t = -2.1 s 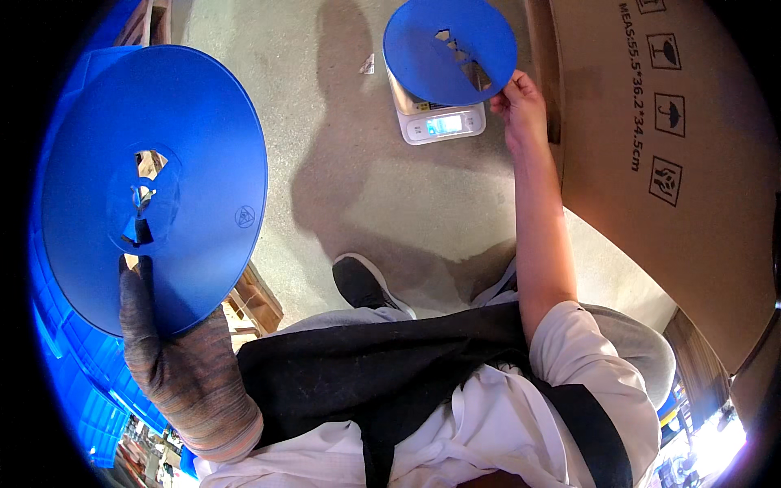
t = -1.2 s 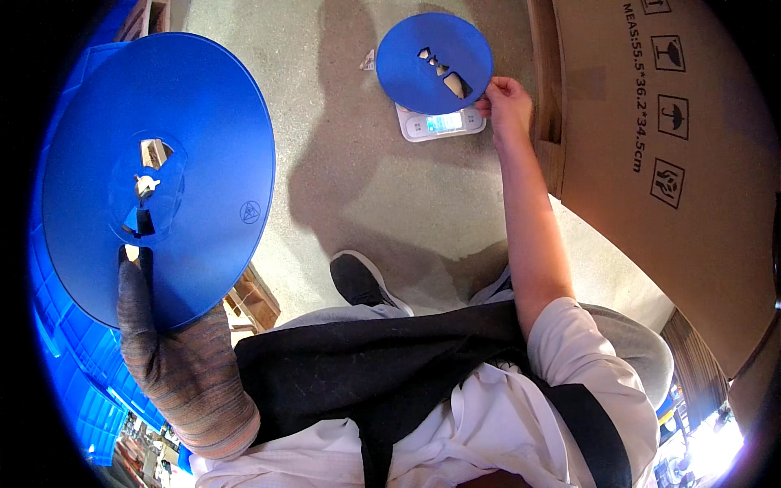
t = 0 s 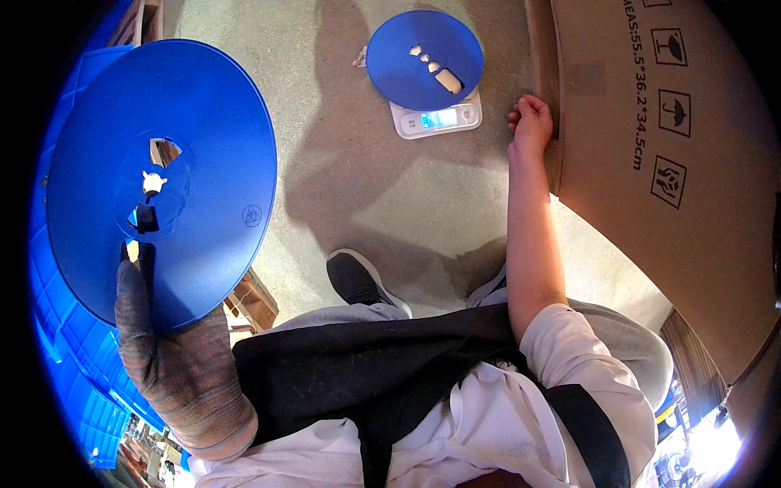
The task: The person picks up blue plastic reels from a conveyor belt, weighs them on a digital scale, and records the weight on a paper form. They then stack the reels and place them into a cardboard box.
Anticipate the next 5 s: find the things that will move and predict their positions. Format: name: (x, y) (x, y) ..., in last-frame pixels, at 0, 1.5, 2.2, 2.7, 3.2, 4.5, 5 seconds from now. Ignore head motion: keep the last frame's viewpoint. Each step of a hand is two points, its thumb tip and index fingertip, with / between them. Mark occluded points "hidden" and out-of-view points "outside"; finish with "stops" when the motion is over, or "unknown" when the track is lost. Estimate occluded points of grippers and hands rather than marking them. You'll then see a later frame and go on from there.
small blue plastic reel disc: (425, 60) (307, 248) (327, 244) (328, 241) (326, 229) (439, 55) (344, 57)
small blue plastic reel disc: (159, 184) (388, 30) (425, 56) (430, 59) (431, 59) (436, 63) (333, 59)
left hand: (127, 283)/(125, 233) (350, 34)/(352, 29) (404, 49)/(381, 41) (380, 49)/(355, 33) (348, 27)/(324, 4) (387, 44)/(364, 36) (288, 13)/(312, 13)
right hand: (520, 97)/(522, 96) (335, 222)/(334, 218) (343, 216)/(342, 214) (345, 213)/(342, 210) (350, 204)/(349, 202) (494, 62)/(497, 59) (483, 45)/(489, 28)

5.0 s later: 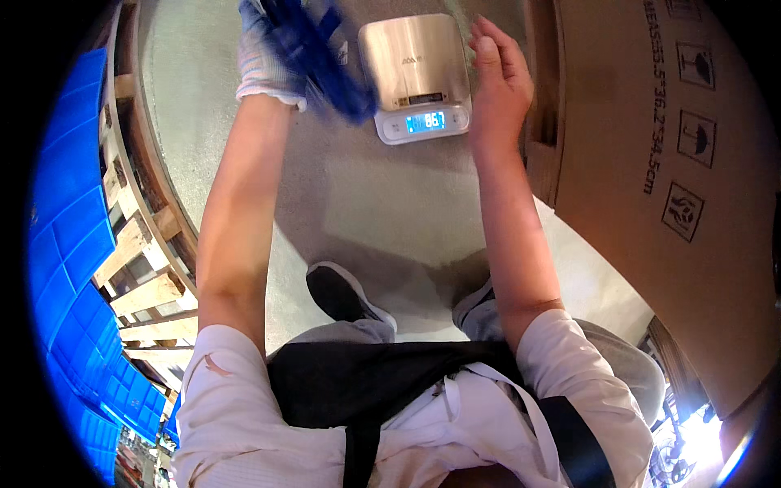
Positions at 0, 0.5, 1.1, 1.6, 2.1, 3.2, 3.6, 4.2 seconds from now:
small blue plastic reel disc: (320, 55) (325, 120) (204, 464) outside hidden (672, 431) (667, 421) (673, 410)
small blue plastic reel disc: (305, 59) (298, 121) outside hidden hidden (674, 434) (669, 421) (672, 410)
white digital scale: (416, 77) (408, 71) hidden hidden outside (622, 463) (656, 425) (690, 372)
left hand: (256, 8)/(284, 7) (313, 64)/(345, 67) unknown
right hand: (477, 43)/(484, 24) (449, 55)/(444, 60) outside/(633, 483) unknown

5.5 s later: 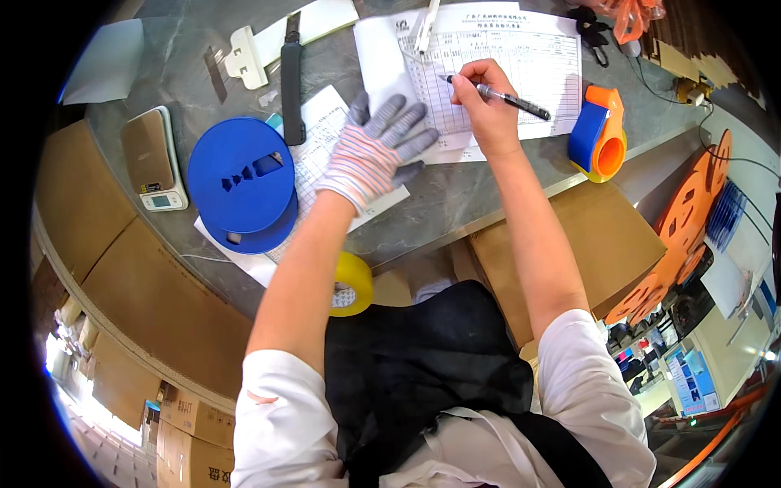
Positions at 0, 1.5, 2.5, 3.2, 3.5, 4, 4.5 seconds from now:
black pen: (495, 96) (562, 101) (564, 101) stops
right hand: (457, 83)/(460, 74) (527, 76)/(532, 81) (531, 74)/(537, 78) (534, 72)/(541, 78) (534, 73)/(540, 78) stops

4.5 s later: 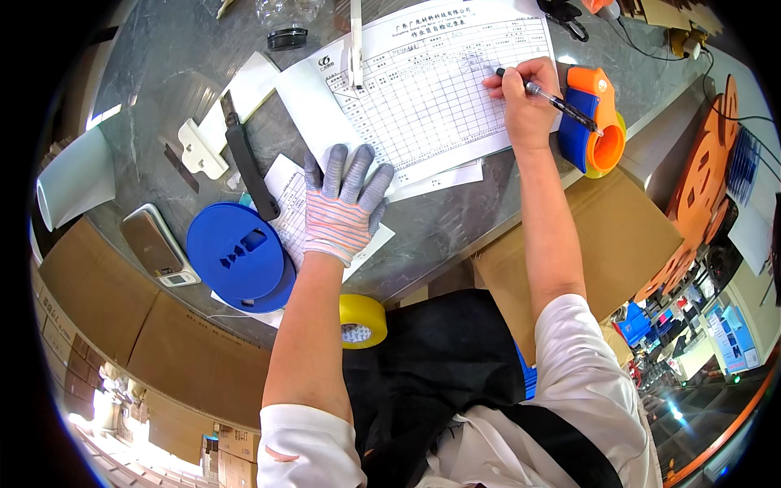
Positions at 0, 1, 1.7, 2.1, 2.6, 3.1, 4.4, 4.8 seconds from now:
small blue plastic reel disc: (234, 251) (234, 251) (234, 251) (234, 251) (234, 251) (234, 251) (294, 375) (408, 460)
small blue plastic reel disc: (245, 266) (245, 266) (245, 266) (245, 266) (245, 266) (245, 266) (304, 383) (406, 463)
black pen: (547, 98) (595, 92) (585, 93) (588, 92) (543, 69) (482, 37) stops
right hand: (505, 70)/(513, 73) (566, 66)/(569, 68) (550, 65)/(557, 67) (552, 64)/(559, 67) (554, 59)/(577, 38) (544, 47)/(565, 22) (364, 369)/(369, 364) (447, 458)/(449, 454)

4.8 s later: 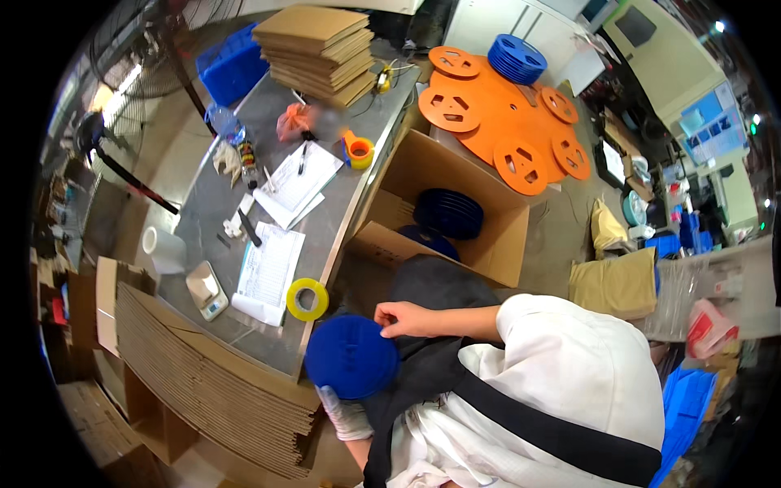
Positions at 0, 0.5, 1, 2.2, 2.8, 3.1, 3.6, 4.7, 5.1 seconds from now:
small blue plastic reel disc: (351, 356) (396, 422) outside (553, 432) (614, 336) (616, 260) (578, 173) (515, 123) (515, 120)
small blue plastic reel disc: (351, 361) (394, 428) outside (548, 435) (609, 338) (610, 264) (574, 178) (513, 128) (513, 127)
right hand: (383, 336)/(379, 328) (401, 402)/(382, 375) outside (554, 407)/(543, 394) (617, 327)/(605, 321) (620, 263)/(608, 260) (602, 206)/(592, 209) (535, 79)/(534, 70) (541, 66)/(540, 62)

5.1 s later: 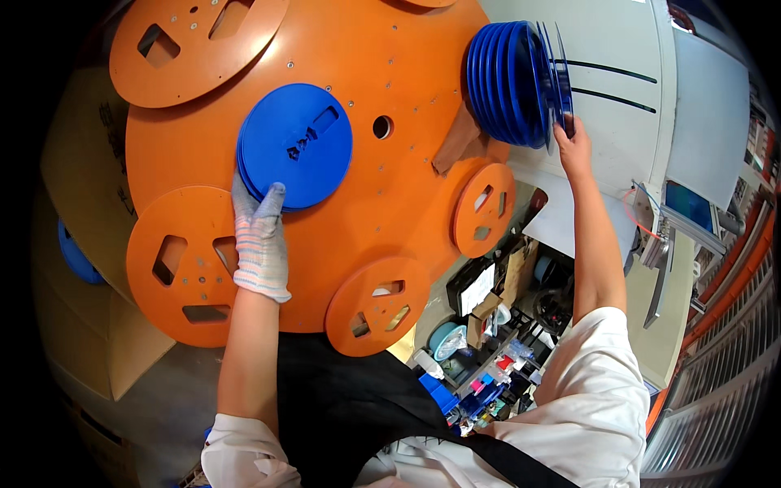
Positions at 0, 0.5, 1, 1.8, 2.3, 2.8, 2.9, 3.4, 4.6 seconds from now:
bunch of large blue reels: (552, 85) (601, 116) (524, 324) (472, 353) (476, 353) (356, 280) (328, 268) (268, 299) outside
large blue reel: (522, 84) (522, 84) (522, 84) (522, 84) (522, 84) (531, 85) (529, 86) (501, 123) (460, 338)
left hand: (279, 184)/(254, 159) (299, 224)/(260, 187) (446, 257)/(442, 234) (424, 293)/(450, 306) (419, 339)/(451, 317) (342, 304)/(371, 251) (321, 315)/(350, 255) (268, 355)/(306, 291) outside/(274, 464)
right hand: (554, 122)/(560, 118) (623, 174)/(617, 171) (499, 364)/(495, 312) (453, 411)/(455, 357) (392, 410)/(406, 345) (507, 144)/(532, 122) (501, 130)/(529, 113) (476, 189)/(485, 168) (519, 471)/(507, 461)

